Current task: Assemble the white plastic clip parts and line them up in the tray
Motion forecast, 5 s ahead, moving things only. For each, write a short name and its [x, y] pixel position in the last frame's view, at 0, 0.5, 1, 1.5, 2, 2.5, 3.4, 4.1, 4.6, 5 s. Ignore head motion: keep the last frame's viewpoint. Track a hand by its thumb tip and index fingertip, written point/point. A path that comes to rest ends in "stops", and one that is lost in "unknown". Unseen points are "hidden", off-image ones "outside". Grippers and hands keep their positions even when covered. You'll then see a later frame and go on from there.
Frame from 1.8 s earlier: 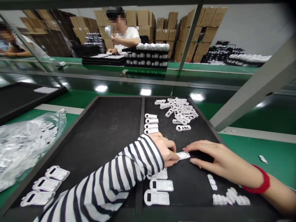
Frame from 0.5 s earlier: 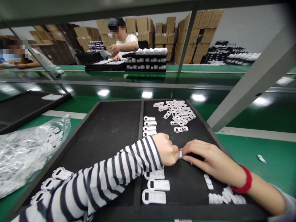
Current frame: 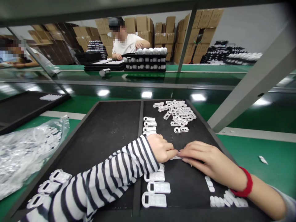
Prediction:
white plastic clip shell: [176, 157] [176, 155] [156, 115] [150, 119] [151, 123] [150, 124] [150, 124] hidden hidden hidden
white plastic clip shell: [181, 129] [181, 129] [180, 130] [180, 155] [180, 156] [181, 155] [182, 158] [156, 110] [148, 112] [148, 112]
white plastic clip shell: hidden hidden hidden hidden hidden hidden hidden hidden [166, 116] [168, 129]
small white button strip: [210, 184] [210, 184] [210, 184] [210, 184] [202, 183] [187, 150] [184, 158] hidden hidden hidden
left hand: [174, 153]/[175, 152] [175, 161]/[174, 157] [152, 121]/[154, 117] [143, 115]/[145, 117] [150, 118]/[150, 118] [172, 157]/[176, 154] [175, 161]/[180, 159] [146, 123]/[152, 119] [142, 124]/[147, 122] [148, 126]/[154, 125]
right hand: [187, 158]/[179, 158] [186, 158]/[176, 158] [188, 135]/[183, 131] [193, 160]/[195, 161] [207, 182]/[205, 185] [186, 150]/[188, 153] [192, 157]/[185, 163] [161, 112]/[161, 113] [166, 119]/[161, 117] [170, 132]/[165, 131]

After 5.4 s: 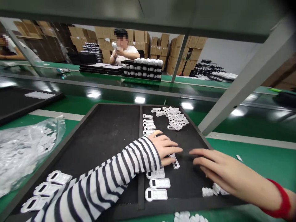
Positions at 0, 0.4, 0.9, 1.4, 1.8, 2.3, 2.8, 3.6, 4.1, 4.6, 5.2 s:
white plastic clip shell: [174, 161] [172, 162] [174, 161] [173, 160] [173, 158] [173, 158] [175, 159] [175, 159] [176, 159] [160, 114] [148, 115]
small white button strip: hidden [208, 193] [213, 191] [188, 171] [180, 157] [178, 158] [176, 159] [176, 158] hidden hidden hidden
left hand: [175, 158]/[180, 150] [175, 167]/[173, 157] [175, 164]/[175, 156] [171, 165]/[170, 157] [172, 166]/[170, 157] [173, 167]/[170, 156] [175, 168]/[170, 164] [174, 168]/[170, 162] [175, 169]/[173, 162] [152, 128]/[155, 125] [147, 128]/[151, 128]
right hand: [204, 171]/[194, 173] [210, 186]/[207, 197] [222, 187]/[221, 194] [196, 167]/[195, 173] [184, 157]/[178, 158] [183, 158]/[178, 160] [185, 161]/[176, 162] [186, 162]/[177, 163] [179, 160]/[175, 160] [160, 115]/[161, 115] [157, 116]/[157, 114]

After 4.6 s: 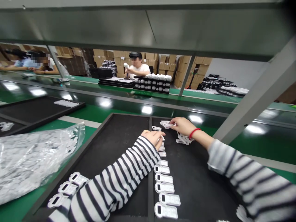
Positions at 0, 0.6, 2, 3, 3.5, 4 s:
white plastic clip shell: [169, 126] [157, 126] stops
white plastic clip shell: hidden [168, 127] [187, 183] [187, 184] [187, 183] [190, 185]
small white button strip: hidden hidden [221, 218] [190, 182] [191, 182] [192, 185]
left hand: [162, 139]/[164, 136] [157, 139]/[160, 139] [187, 190]/[190, 177] [188, 192]/[185, 181] [188, 193]/[185, 180] [186, 192]/[188, 189]
right hand: [169, 127]/[170, 127] [166, 128]/[166, 125] [223, 216]/outside [196, 184]/[192, 186] [199, 188]/[193, 189] [200, 185]/[195, 190]

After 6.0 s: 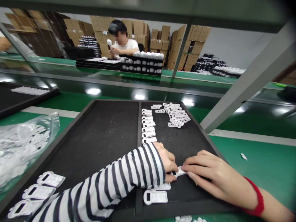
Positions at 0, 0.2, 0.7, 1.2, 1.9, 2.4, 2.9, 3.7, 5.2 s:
white plastic clip shell: [179, 171] [180, 171] [181, 171] [146, 109] [146, 110] [145, 109] [145, 109] [145, 109] hidden
white plastic clip shell: hidden hidden hidden hidden hidden [155, 107] [158, 104] [186, 147] [186, 147]
left hand: [176, 180]/[178, 172] [176, 180]/[178, 174] [177, 178]/[176, 170] [169, 150]/[171, 151] [160, 140]/[161, 140] [158, 137]/[160, 136] [171, 171]/[169, 169] [173, 141]/[171, 154] [133, 54]/[140, 52]
right hand: [191, 172]/[182, 173] [191, 174]/[182, 175] [189, 172]/[183, 168] [148, 108]/[150, 108] [148, 109]/[148, 107] [149, 107]/[150, 106] [157, 108]/[157, 106] [159, 178]/[154, 165] [112, 166]/[114, 158]

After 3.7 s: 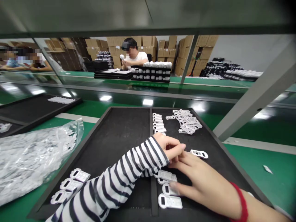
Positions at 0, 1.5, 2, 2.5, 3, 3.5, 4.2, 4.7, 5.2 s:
white plastic clip shell: [199, 154] [199, 154] [199, 154] [199, 154] [201, 150] [206, 152] [192, 171] [197, 170] [197, 172]
white plastic clip shell: hidden hidden [193, 156] [193, 156] [197, 157] [200, 159] [193, 159] stops
small white button strip: hidden hidden hidden hidden [242, 193] [212, 161] [213, 156] [204, 168] [199, 173]
left hand: [187, 146]/[185, 159] [152, 73]/[156, 70] [97, 64]/[103, 68] [211, 148]/[207, 139] [199, 154]/[197, 149] [208, 160]/[205, 154] [191, 182]/[193, 169] [192, 177]/[192, 165] [189, 177]/[189, 168]
right hand: [173, 182]/[168, 169] [141, 161]/[140, 156] unknown

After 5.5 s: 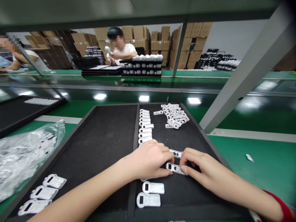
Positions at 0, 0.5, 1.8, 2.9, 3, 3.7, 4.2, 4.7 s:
white plastic clip shell: [176, 169] [174, 169] [143, 110] [141, 109] stops
white plastic clip shell: [176, 154] [176, 154] [176, 154] [176, 154] [182, 169] [179, 171] [174, 166] [172, 167]
white plastic clip shell: [158, 112] [158, 112] [158, 112] [179, 156] [178, 155] [181, 157] [173, 155] [173, 155]
small white button strip: hidden hidden [194, 160] [194, 160] [193, 159] [190, 159] [181, 159] hidden
left hand: [171, 175]/[170, 165] [172, 175]/[171, 167] [153, 138]/[151, 132] [174, 164]/[178, 160] [176, 176]/[177, 166] [175, 169]/[174, 168] [168, 174]/[163, 161] [169, 175]/[163, 163]
right hand: [182, 166]/[184, 172] [181, 166]/[179, 170] [142, 111]/[144, 110] [193, 156]/[188, 155] [195, 157]/[191, 157] [191, 159]/[188, 161] [177, 158]/[180, 161] [176, 168]/[177, 171]

